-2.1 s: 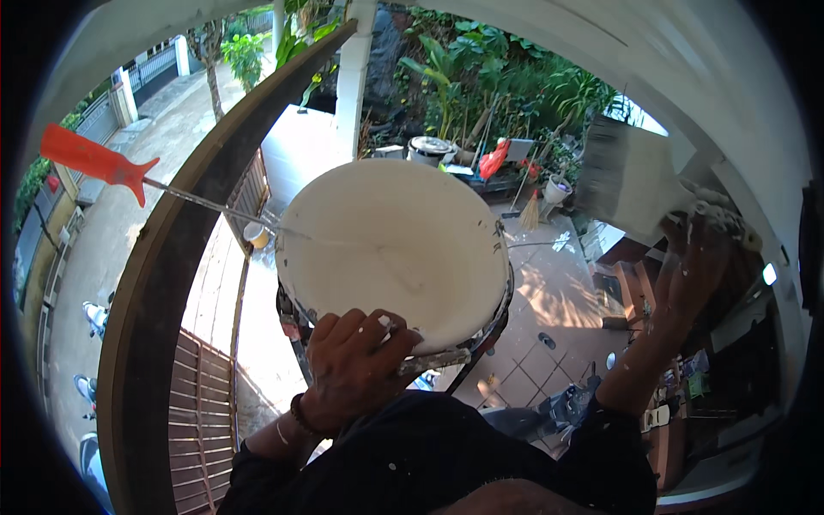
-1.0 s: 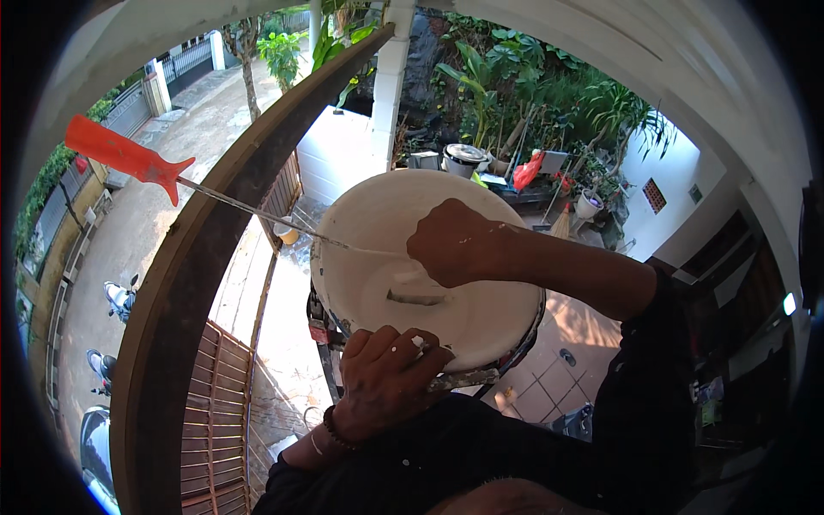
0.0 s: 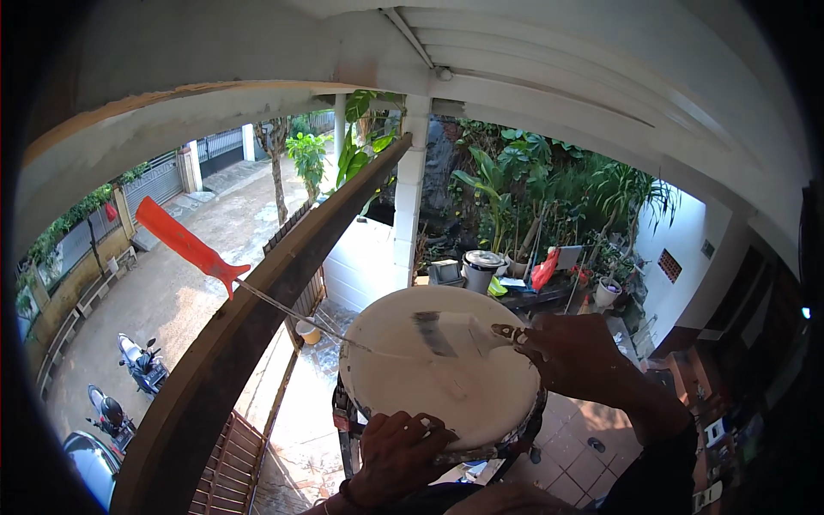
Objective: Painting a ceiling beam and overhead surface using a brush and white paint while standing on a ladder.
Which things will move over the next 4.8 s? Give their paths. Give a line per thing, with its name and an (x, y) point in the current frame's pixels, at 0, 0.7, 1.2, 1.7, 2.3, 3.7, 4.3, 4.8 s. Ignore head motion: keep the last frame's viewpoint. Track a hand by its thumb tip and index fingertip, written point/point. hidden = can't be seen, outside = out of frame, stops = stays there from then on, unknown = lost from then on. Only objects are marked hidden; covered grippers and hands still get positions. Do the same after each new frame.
wide paint brush coated in white paint: (474, 335) (433, 134) (452, 27) (356, 35) (390, 44) (451, 46) (512, 37) (642, 209)
left hand: (451, 454)/(446, 435) (458, 450)/(447, 432) (458, 448)/(452, 428) (459, 447)/(454, 427) (465, 449)/(457, 427) (459, 446)/(458, 429) (460, 454)/(453, 433) (470, 443)/(468, 421)
right hand: (529, 360)/(508, 341) (469, 163)/(480, 189) (486, 58)/(478, 83) (379, 48)/(381, 75) (427, 71)/(430, 104) (465, 71)/(462, 94) (535, 61)/(528, 87) (659, 246)/(642, 251)

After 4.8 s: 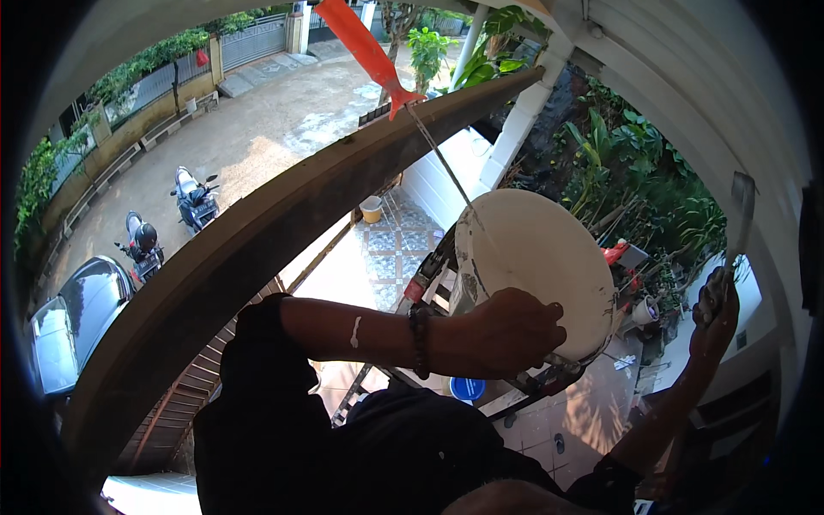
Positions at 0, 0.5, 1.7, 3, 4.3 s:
wide paint brush coated in white paint: (735, 239) (705, 308) (536, 295) (713, 80) (757, 103)
left hand: (530, 357)/(541, 335) (535, 349)/(530, 337) (500, 349)/(514, 334) (488, 354)/(518, 340) (487, 340)/(508, 333)
right hand: (734, 278)/(720, 273) (704, 337)/(693, 332) (567, 293)/(568, 290) (719, 112)/(701, 129) (731, 100)/(711, 96)

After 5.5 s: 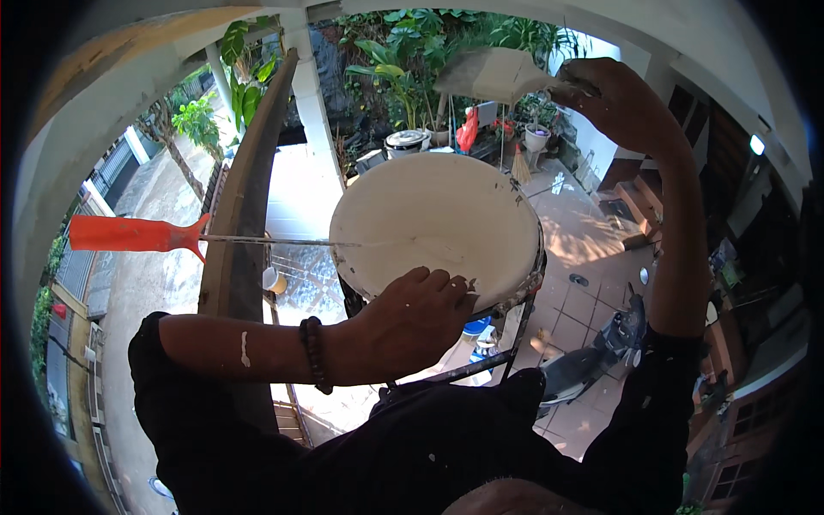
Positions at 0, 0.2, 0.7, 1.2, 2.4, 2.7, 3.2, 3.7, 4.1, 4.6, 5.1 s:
wide paint brush coated in white paint: (512, 77) (480, 196) (462, 276) (463, 229) outside outside outside outside (641, 9) outside outside
left hand: (450, 323)/(460, 299) (446, 328)/(459, 300) (446, 340)/(464, 311) (444, 336)/(461, 311) (447, 327)/(454, 309) (446, 326)/(451, 309) stops
right hand: (553, 98)/(569, 93) (513, 184)/(517, 166) (459, 250)/(457, 246) (493, 211)/(496, 210) (550, 15)/(527, 30) outside outside outside (621, 17)/(603, 19) outside (628, 13)/(623, 21)

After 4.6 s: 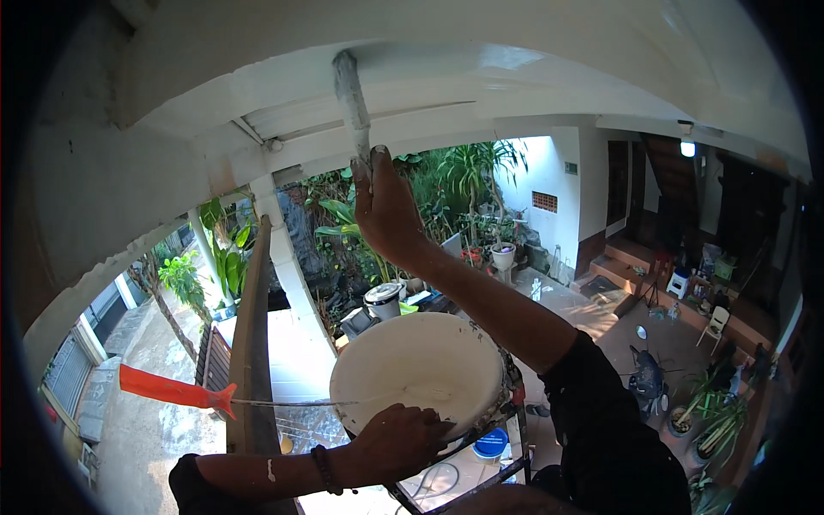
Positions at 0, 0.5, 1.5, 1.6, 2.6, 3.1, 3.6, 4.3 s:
wide paint brush coated in white paint: (355, 112) (522, 93) (351, 111) (363, 109) (389, 189) (379, 108) (454, 325) (426, 379)
right hand: (362, 168)/(376, 158) (521, 128)/(520, 136) (374, 154)/(384, 142) (385, 148)/(396, 137) (422, 209)/(436, 210) (388, 136)/(397, 141) (472, 293)/(470, 279) (450, 353)/(448, 350)

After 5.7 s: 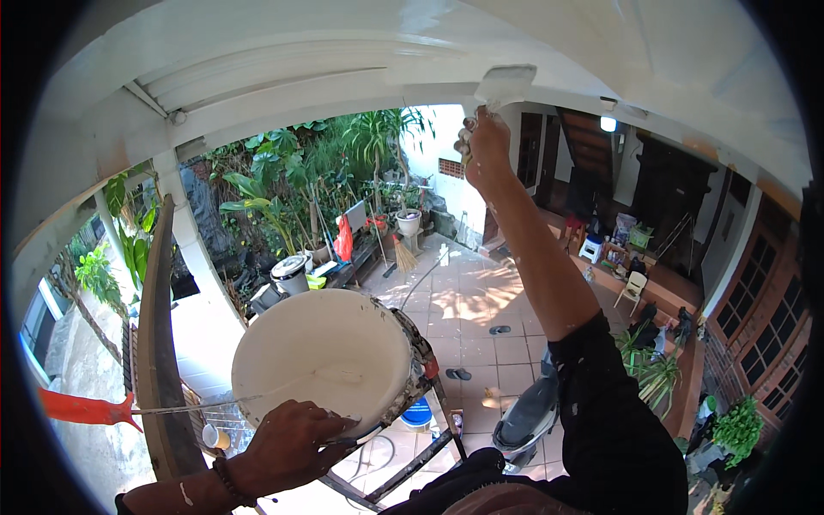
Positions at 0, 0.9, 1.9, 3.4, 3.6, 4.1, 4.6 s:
wide paint brush coated in white paint: (497, 94) (497, 58) (399, 65) (398, 71) (468, 57) (537, 92) (393, 56)
right hand: (479, 104)/(470, 110) (489, 85)/(494, 81) (410, 105)/(418, 104) (417, 108)/(423, 99) (471, 81)/(476, 85) (521, 104)/(520, 109) (378, 89)/(388, 86)

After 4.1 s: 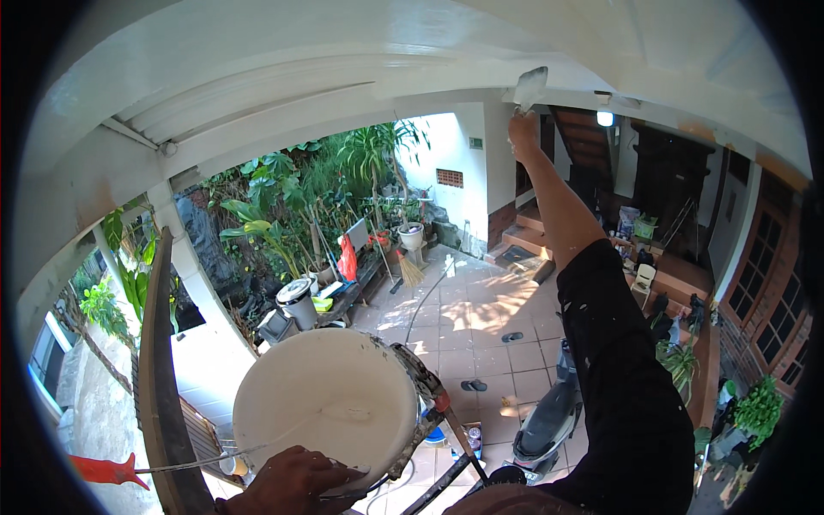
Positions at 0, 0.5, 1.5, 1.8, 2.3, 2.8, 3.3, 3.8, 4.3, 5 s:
wide paint brush coated in white paint: (527, 94) (369, 71) (490, 68) (354, 74) (351, 349) (380, 437) (338, 372) (362, 414) (356, 393) (384, 367)
right hand: (510, 109)/(510, 114) (356, 109)/(367, 104) (443, 91)/(445, 101) (344, 121)/(358, 118) (381, 308)/(368, 296) (363, 404)/(365, 402) (349, 337)/(342, 334) (378, 377)/(381, 375) (406, 372)/(402, 366) (428, 370)/(433, 359)

